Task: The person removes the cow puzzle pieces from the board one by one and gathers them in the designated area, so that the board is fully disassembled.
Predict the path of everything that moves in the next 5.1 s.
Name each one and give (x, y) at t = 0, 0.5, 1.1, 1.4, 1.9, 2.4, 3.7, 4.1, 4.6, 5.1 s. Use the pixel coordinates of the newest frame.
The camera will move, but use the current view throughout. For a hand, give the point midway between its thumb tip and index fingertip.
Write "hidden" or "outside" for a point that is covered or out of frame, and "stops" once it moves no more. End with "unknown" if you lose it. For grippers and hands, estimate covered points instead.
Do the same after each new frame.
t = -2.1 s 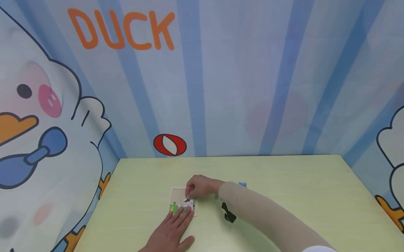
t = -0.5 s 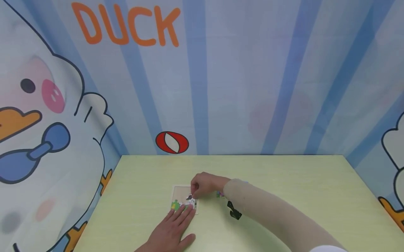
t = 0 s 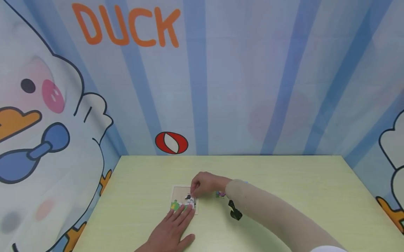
black and white cow puzzle piece: (189, 198) (191, 193) (210, 188) (221, 189) (237, 192) (243, 195) stops
right hand: (193, 189) (195, 184) (211, 179) (222, 180) (236, 183) (241, 186) (242, 191) (242, 191) (238, 186) (214, 185)

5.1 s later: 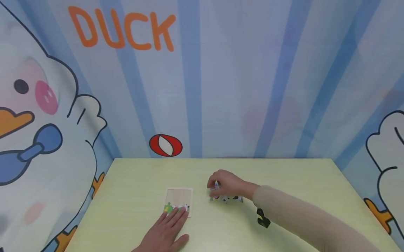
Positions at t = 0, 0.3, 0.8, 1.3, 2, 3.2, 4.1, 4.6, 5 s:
green and yellow corner puzzle piece: (168, 208) (168, 208) (168, 208) (168, 208) (168, 209) (168, 209) (168, 209) (167, 202) (177, 197)
right hand: (208, 187) (196, 186) (184, 189) (175, 193) (173, 197) (171, 197) (170, 197) (170, 191) (179, 186)

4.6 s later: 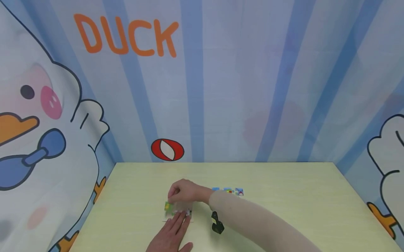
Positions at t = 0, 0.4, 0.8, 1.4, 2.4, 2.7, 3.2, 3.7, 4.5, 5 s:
green and yellow corner puzzle piece: (169, 206) (179, 201) (191, 198) (212, 205) (216, 211) stops
right hand: (172, 195) (181, 190) (192, 188) (210, 194) (214, 199) (215, 199) (215, 204) (216, 205) (213, 202) (198, 194)

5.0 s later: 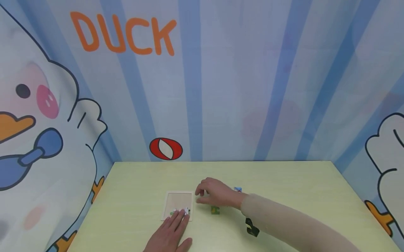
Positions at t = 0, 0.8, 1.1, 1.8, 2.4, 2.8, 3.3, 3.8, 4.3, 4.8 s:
right hand: (197, 193) (182, 193) (179, 198) (179, 203) stops

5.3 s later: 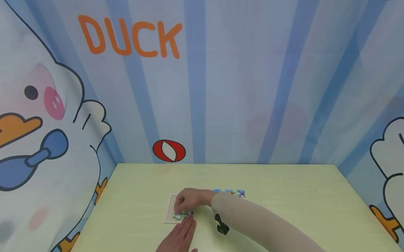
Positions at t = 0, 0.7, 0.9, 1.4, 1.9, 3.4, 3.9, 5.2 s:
green puzzle piece with cow front legs: (179, 216) (181, 208) (186, 204) (201, 201) (216, 203) (230, 213) stops
right hand: (178, 205) (180, 197) (184, 193) (199, 191) (211, 191) (225, 203) (226, 203) (228, 209)

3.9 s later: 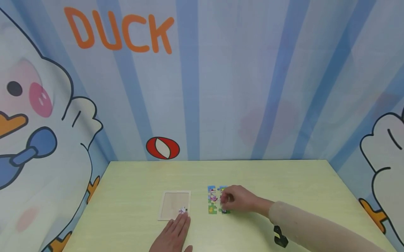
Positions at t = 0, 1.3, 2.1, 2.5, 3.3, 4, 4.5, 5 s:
left hand: (193, 224) (193, 224) (193, 224) (192, 223) (175, 217) (175, 222) unknown
right hand: (221, 200) (222, 205) (222, 204) (216, 198) (192, 194) (183, 202) stops

